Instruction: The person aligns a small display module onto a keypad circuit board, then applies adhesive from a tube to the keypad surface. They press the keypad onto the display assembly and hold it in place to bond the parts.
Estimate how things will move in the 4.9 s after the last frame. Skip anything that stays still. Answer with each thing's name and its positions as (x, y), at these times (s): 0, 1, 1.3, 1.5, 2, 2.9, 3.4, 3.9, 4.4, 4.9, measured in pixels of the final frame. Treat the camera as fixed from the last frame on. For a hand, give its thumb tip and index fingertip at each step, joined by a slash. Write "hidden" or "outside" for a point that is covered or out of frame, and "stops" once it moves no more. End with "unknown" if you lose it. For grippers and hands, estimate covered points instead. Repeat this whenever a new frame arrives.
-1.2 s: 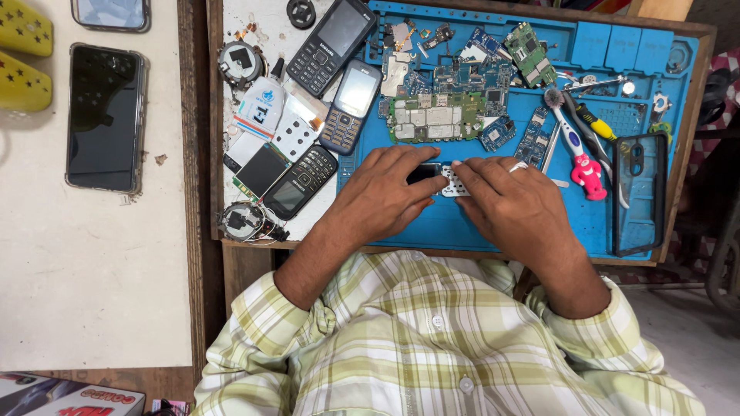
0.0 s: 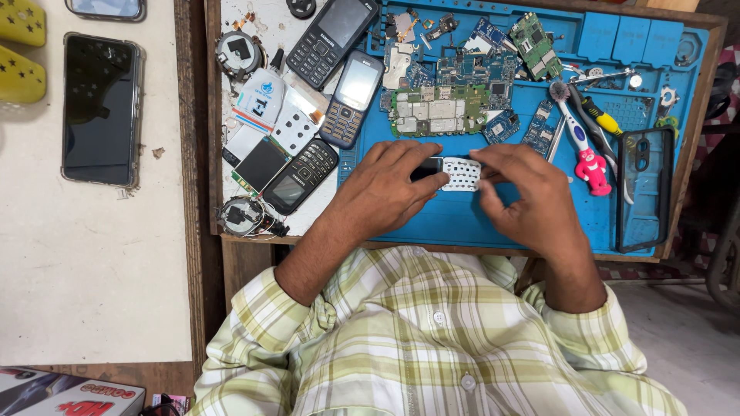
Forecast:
right hand: (482, 182)/(475, 153) (482, 174)/(494, 166) (484, 172)/(497, 167) (485, 172)/(498, 169) stops

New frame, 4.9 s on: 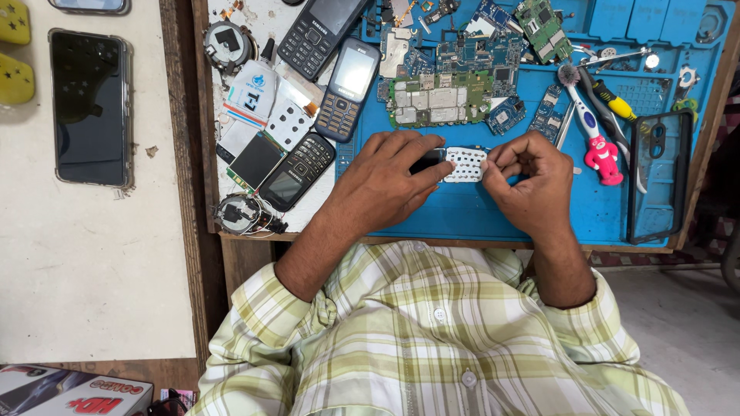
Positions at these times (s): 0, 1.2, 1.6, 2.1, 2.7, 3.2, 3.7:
phone board with white keypad sheet and small display: (458, 164) (447, 160) (448, 150) (447, 149) (450, 153) (444, 152) (433, 146)
left hand: (435, 188)/(447, 169) (427, 187)/(441, 168) (425, 175)/(439, 156) (425, 173)/(438, 154) (426, 177)/(437, 157) (418, 177)/(437, 155) (409, 167)/(430, 147)
right hand: (486, 160)/(503, 162) (475, 157)/(481, 153) (472, 144)/(482, 142) stops

